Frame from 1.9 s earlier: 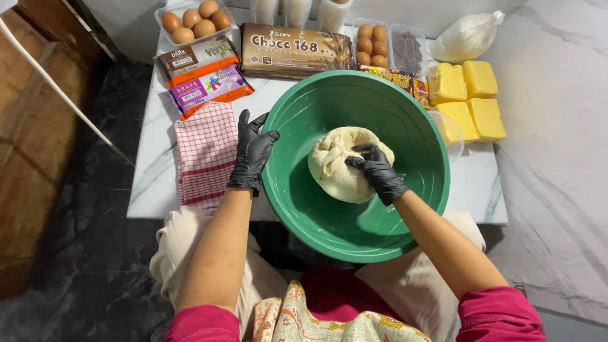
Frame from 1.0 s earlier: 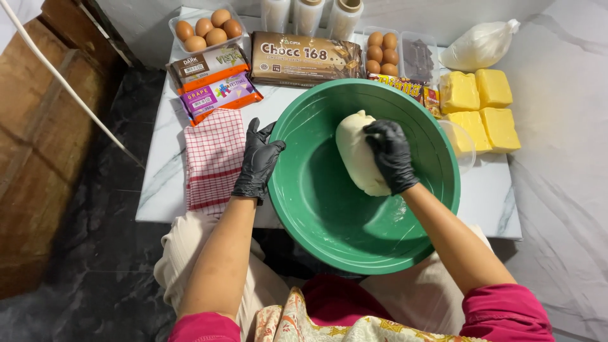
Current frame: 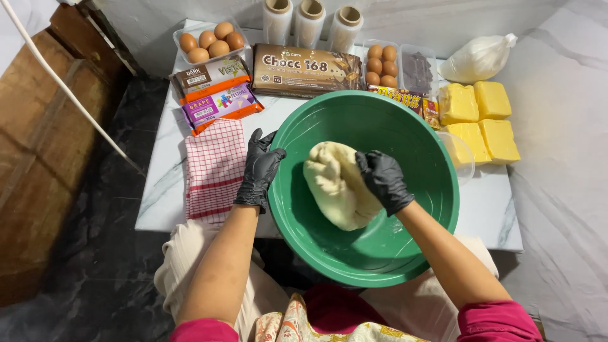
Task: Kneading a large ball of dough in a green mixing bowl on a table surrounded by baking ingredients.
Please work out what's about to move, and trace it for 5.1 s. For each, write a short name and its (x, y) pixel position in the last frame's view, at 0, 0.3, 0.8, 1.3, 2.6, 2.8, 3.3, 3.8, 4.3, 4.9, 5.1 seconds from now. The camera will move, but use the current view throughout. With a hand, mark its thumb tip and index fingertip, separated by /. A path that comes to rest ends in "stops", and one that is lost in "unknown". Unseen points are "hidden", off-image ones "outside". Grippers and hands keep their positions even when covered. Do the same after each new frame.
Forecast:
ball of dough: (342, 185) (321, 197) (319, 193) (319, 188) (352, 202) (373, 190) (363, 182) (370, 176) (370, 183) (357, 178) (355, 184)
left hand: (286, 153)/(260, 130) (286, 152)/(260, 129) (286, 155)/(261, 132) (286, 153)/(263, 132) (292, 152)/(286, 133) (293, 152)/(286, 133) (293, 151)/(286, 134) (289, 150)/(271, 127) (288, 152)/(265, 129) stops
right hand: (357, 157)/(361, 167) (326, 215)/(321, 213) (326, 220)/(331, 214) (304, 202)/(308, 198) (358, 213)/(357, 202) (390, 186)/(390, 182) (375, 162)/(376, 160) (335, 199)/(334, 192) (354, 199)/(355, 198) (319, 190)/(325, 187) (331, 154)/(335, 154)

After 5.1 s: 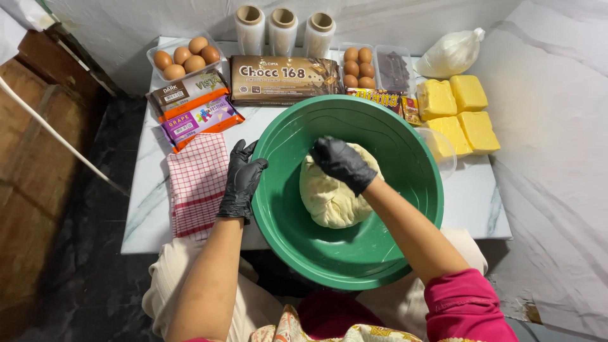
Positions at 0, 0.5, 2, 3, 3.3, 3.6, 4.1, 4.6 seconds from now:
ball of dough: (337, 188) (341, 189) (327, 186) (321, 190) (318, 191) (318, 200) (336, 218) (327, 190)
left hand: (267, 164)/(243, 143) (267, 164)/(241, 141) (266, 163)/(243, 142) (270, 163)/(254, 143) (266, 162)/(244, 141) (270, 162)/(256, 141) (272, 162)/(264, 145) (271, 163)/(260, 142)
right hand: (311, 161)/(315, 160) (322, 199)/(325, 200) (345, 151)/(349, 157) (321, 148)/(322, 150) (298, 138)/(302, 143) (305, 174)/(309, 172) (332, 247)/(337, 245) (312, 188)/(313, 182)

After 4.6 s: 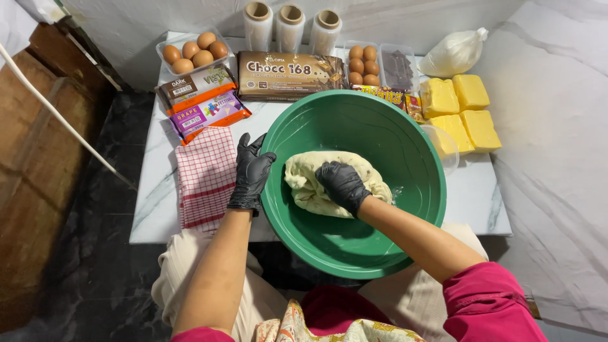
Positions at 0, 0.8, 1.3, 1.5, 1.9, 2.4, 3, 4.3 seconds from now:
ball of dough: (334, 183) (332, 178) (321, 173) (323, 171) (325, 176) (320, 186) (321, 190) (347, 206)
left hand: (280, 155)/(270, 134) (280, 153)/(271, 134) (281, 154)/(271, 135) (278, 155)/(260, 133) (276, 154)/(254, 133) stops
right hand: (320, 181)/(321, 175) (362, 195)/(368, 194) (304, 187)/(305, 174) (305, 179)/(310, 171) (359, 128)/(361, 135) (322, 158)/(327, 162) (309, 209)/(315, 201) (346, 197)/(349, 191)

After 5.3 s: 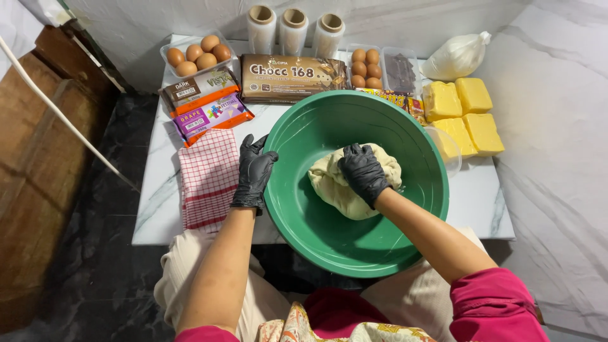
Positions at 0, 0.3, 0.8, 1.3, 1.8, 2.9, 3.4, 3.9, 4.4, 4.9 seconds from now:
ball of dough: (353, 181) (352, 182) (351, 173) (346, 177) (346, 175) (329, 189) (335, 203) (347, 208) (341, 211) (342, 198)
left hand: (279, 155)/(257, 135) (281, 155)/(268, 136) (280, 156)/(267, 136) (280, 154)/(263, 134) (277, 155)/(253, 137) (280, 153)/(260, 134) (283, 153)/(269, 135) (288, 153)/(278, 135) (284, 153)/(276, 136) (279, 157)/(273, 140)
right hand: (346, 170)/(348, 165) (382, 187)/(391, 186) (340, 180)/(348, 178) (343, 146)/(347, 147) (366, 143)/(371, 152) (329, 128)/(331, 131) (329, 149)/(342, 163) (355, 161)/(360, 161) (334, 165)/(344, 164) (356, 142)/(363, 148)

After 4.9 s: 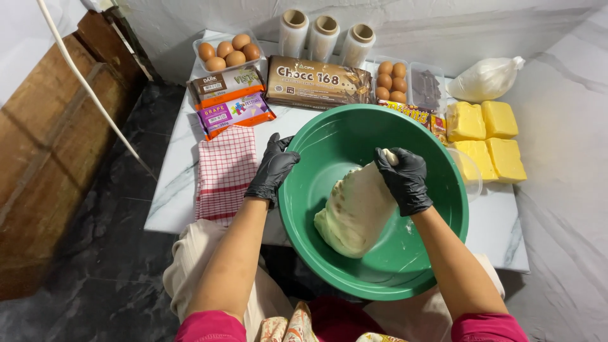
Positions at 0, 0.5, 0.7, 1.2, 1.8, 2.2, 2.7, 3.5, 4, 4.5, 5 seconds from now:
ball of dough: (356, 207) (371, 174) (373, 200) (363, 203) (355, 206) (357, 207) (363, 224) (353, 201) (357, 200) (348, 206) (348, 205)
left hand: (298, 159)/(294, 141) (297, 160)/(294, 144) (297, 160)/(294, 142) (296, 160)/(287, 141) (295, 160)/(292, 142) (296, 160)/(291, 142) (299, 159)/(292, 141) (294, 159)/(280, 139) (291, 159)/(286, 142) (292, 157)/(280, 139) (292, 159)/(280, 139)
right hand: (379, 152)/(385, 159) (379, 169)/(391, 177) (362, 207)/(366, 208) (336, 187)/(340, 187) (341, 161)/(350, 166) (355, 148)/(361, 157) (380, 236)/(378, 228) (370, 182)/(372, 174) (392, 194)/(392, 194) (347, 205)/(349, 200) (369, 166)/(369, 168)

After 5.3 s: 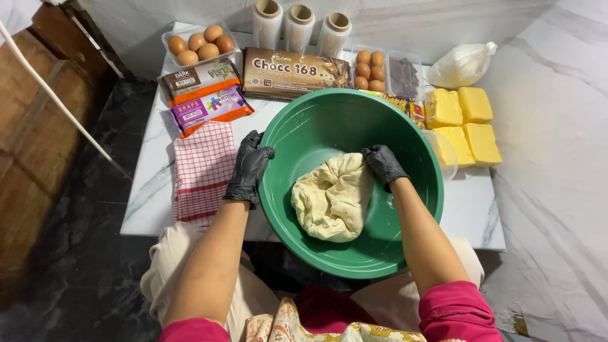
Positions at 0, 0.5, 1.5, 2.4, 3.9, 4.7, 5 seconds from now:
ball of dough: (333, 197) (321, 205) (333, 193) (326, 200) (331, 191) (347, 187) (343, 191)
left hand: (270, 154)/(255, 132) (272, 155)/(250, 134) (271, 188)/(250, 163) (267, 153)/(247, 119) (271, 152)/(255, 122) stops
right hand: (363, 149)/(365, 152) (323, 222)/(325, 221) (341, 175)/(349, 172) (289, 167)/(293, 166) (326, 208)/(329, 205) (346, 215)/(346, 202) (343, 209)/(342, 206)

